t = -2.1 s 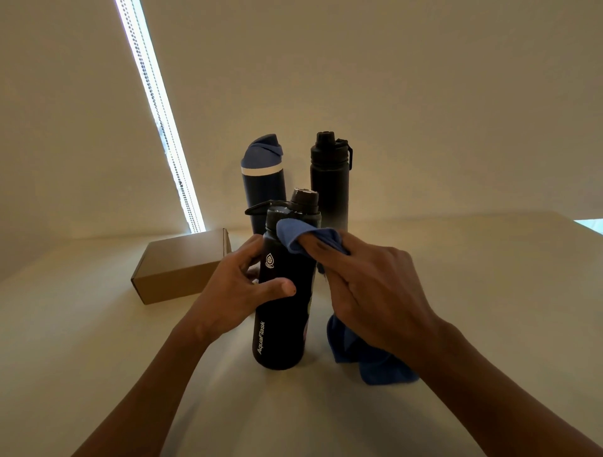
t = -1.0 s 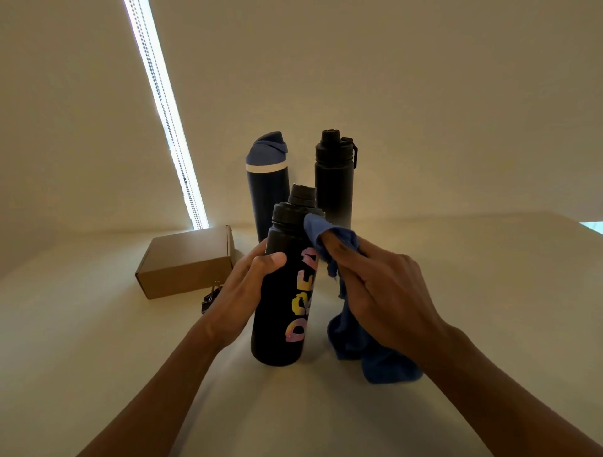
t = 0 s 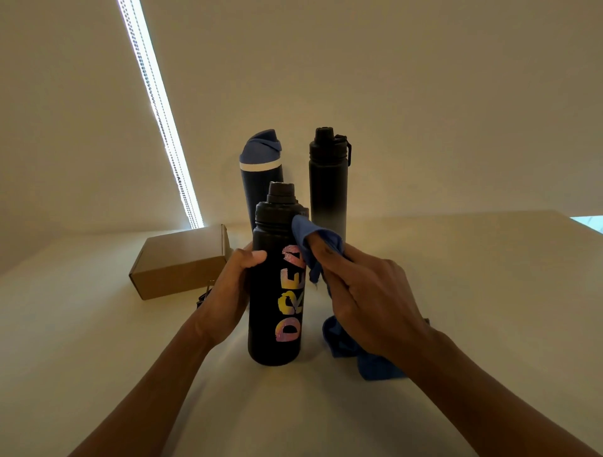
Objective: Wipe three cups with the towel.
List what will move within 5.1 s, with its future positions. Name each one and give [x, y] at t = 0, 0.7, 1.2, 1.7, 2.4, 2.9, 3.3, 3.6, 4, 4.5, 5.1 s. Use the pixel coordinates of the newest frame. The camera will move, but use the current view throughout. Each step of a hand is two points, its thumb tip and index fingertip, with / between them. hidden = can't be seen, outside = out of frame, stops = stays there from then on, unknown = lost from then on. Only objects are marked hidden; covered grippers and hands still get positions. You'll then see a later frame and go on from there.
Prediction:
blue towel: [349, 337] [345, 337] [343, 337] [342, 336] [338, 336] [339, 340] [339, 339] [338, 337] [334, 335] [336, 339] [337, 333]
left hand: [265, 259]/[281, 246] [279, 251]/[285, 246] [286, 256]/[278, 234] [278, 253]/[277, 234] [275, 252]/[279, 245] [266, 251]/[278, 249] [272, 249]/[269, 231] [262, 246]/[274, 233] [253, 242]/[271, 232] [252, 238]/[272, 230] [262, 245]/[273, 226]
right hand: [327, 271]/[315, 254] [324, 266]/[313, 243] [321, 270]/[313, 250] [324, 280]/[319, 263] [315, 275]/[311, 257] [317, 289]/[309, 262] [312, 284]/[309, 257] [316, 282]/[310, 252] [320, 293]/[309, 262] [311, 278]/[311, 259] [319, 269]/[311, 247]

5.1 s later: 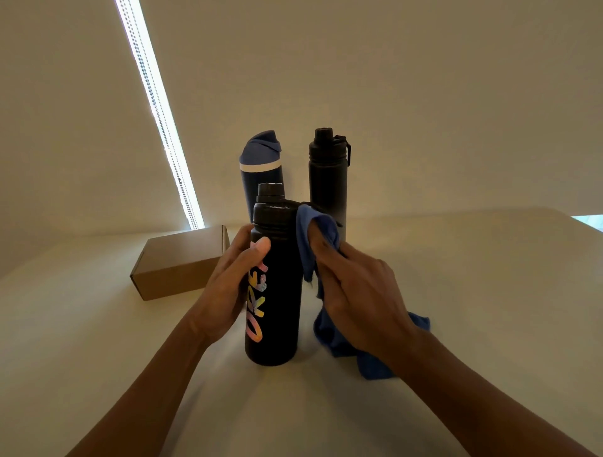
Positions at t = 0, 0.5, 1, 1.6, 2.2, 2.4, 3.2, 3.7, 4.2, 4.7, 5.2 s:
black bottle with colorful DREA lettering: [274, 282] [280, 283] [282, 285] [282, 258] [286, 260] [283, 259] [282, 262] [280, 272] [276, 278] [278, 287] [273, 289]
blue towel: [337, 334] [338, 326] [335, 317] [343, 318] [352, 315] [349, 313] [344, 311] [346, 306] [350, 307] [352, 306] [356, 307]
left hand: [263, 246]/[273, 227] [270, 253]/[273, 230] [287, 262]/[276, 232] [306, 274]/[275, 217] [307, 281]/[280, 221] [305, 281]/[278, 219] [295, 268]/[284, 226] [288, 263]/[282, 230] [290, 283]/[273, 222] [285, 276]/[281, 233] [294, 278]/[285, 233]
right hand: [319, 270]/[311, 247] [328, 265]/[316, 273] [341, 269]/[324, 237] [340, 263]/[330, 241] [357, 256]/[346, 240] [350, 252]/[336, 241] [344, 264]/[334, 250] [352, 259]/[342, 250] [351, 250]/[333, 239] [351, 252]/[336, 236] [354, 254]/[339, 232]

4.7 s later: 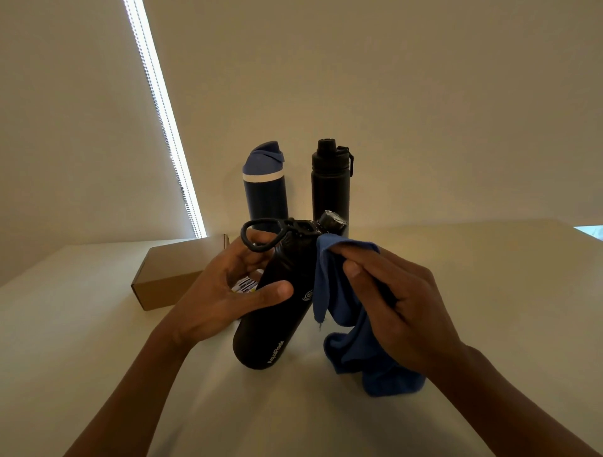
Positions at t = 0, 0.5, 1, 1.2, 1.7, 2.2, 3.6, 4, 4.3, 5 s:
black bottle with colorful DREA lettering: [280, 300] [276, 302] [283, 294] [280, 295] [288, 295] [291, 293] [296, 287] stops
blue towel: [356, 320] [360, 321] [361, 321] [351, 327] [357, 325] [364, 324] [374, 320] [384, 317] [383, 317] [397, 316]
left hand: [287, 288]/[284, 244] [297, 290]/[288, 245] [292, 288]/[284, 237] [295, 292]/[284, 234] [299, 296]/[292, 239] [300, 311]/[293, 245] [311, 309]/[298, 240] [303, 307]/[295, 246] stops
right hand: [355, 265]/[339, 248] [358, 267]/[342, 245] [360, 265]/[344, 246] [337, 269]/[326, 273] [349, 269]/[341, 263] [356, 257]/[349, 263] [350, 272]/[358, 236] [376, 254]/[367, 253] [378, 250]/[363, 234] [381, 242]/[384, 260]

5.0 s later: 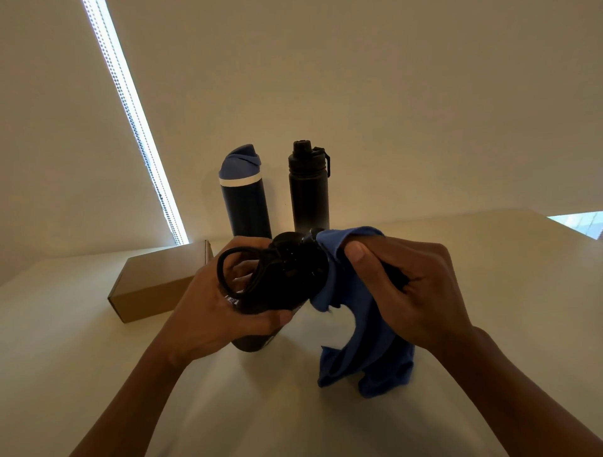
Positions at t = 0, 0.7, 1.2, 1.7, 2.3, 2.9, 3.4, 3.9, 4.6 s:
blue towel: [367, 316] [351, 319] [345, 319] [349, 324] [350, 321] [357, 326] [353, 324] [333, 312] [364, 310]
left hand: [283, 314]/[273, 248] [284, 311]/[274, 245] [287, 312]/[277, 246] [286, 308]/[262, 242] [278, 303]/[262, 239] [284, 306]/[267, 240] [283, 310]/[259, 238] [278, 322]/[263, 246] [296, 311]/[276, 245]
right hand: [352, 243]/[353, 261] [343, 254]/[328, 240] [339, 262]/[330, 243] [333, 273]/[327, 261] [344, 261]/[339, 263] [341, 261]/[334, 254] [340, 259]/[331, 250] [332, 257]/[341, 232] [356, 245]/[352, 226]

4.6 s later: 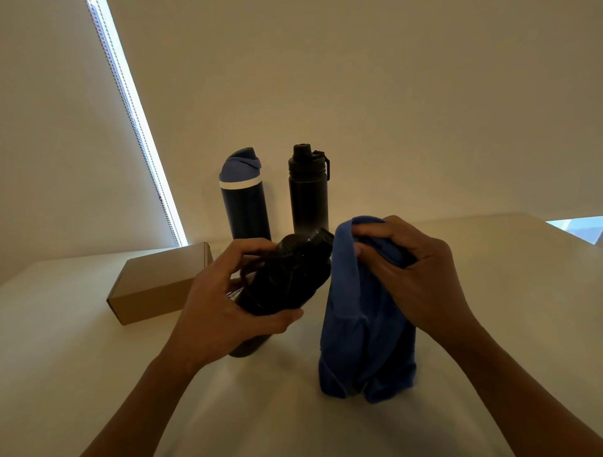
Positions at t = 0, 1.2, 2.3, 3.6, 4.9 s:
black bottle with colorful DREA lettering: [273, 289] [281, 302] [284, 300] [281, 293] [267, 281]
blue towel: [363, 314] [375, 324] [375, 324] [373, 332] [369, 321]
left hand: [295, 314]/[276, 248] [313, 326]/[296, 262] [311, 328]/[294, 263] [319, 322]/[287, 259] [291, 283]/[245, 236]
right hand: [355, 248]/[352, 230] [350, 250]/[350, 238] [343, 256]/[349, 246] [338, 284]/[345, 275] [354, 246]/[349, 246]

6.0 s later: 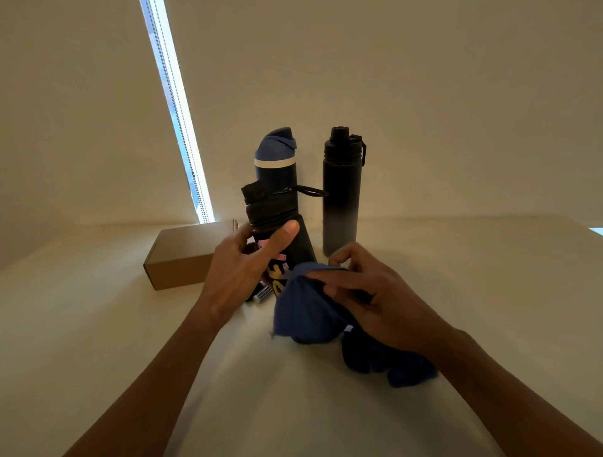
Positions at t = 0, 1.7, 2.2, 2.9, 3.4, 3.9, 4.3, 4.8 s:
black bottle with colorful DREA lettering: [286, 251] [279, 241] [280, 240] [274, 243] [274, 238] [282, 240] [314, 261] [309, 272]
blue towel: [334, 318] [351, 322] [356, 327] [350, 323] [344, 331] [365, 351] stops
left hand: [290, 227]/[278, 222] [252, 212]/[271, 226] [245, 213]/[270, 226] [251, 209]/[267, 225] [256, 214]/[275, 226] [268, 220]/[282, 223] [316, 236]/[312, 230] [294, 224]/[289, 198]
right hand: [330, 286]/[312, 283] [333, 269]/[340, 268] [329, 275]/[348, 248] [333, 269]/[355, 264] [336, 274]/[342, 270] [350, 276]/[352, 262] [302, 315]/[321, 261] [302, 321]/[316, 268]

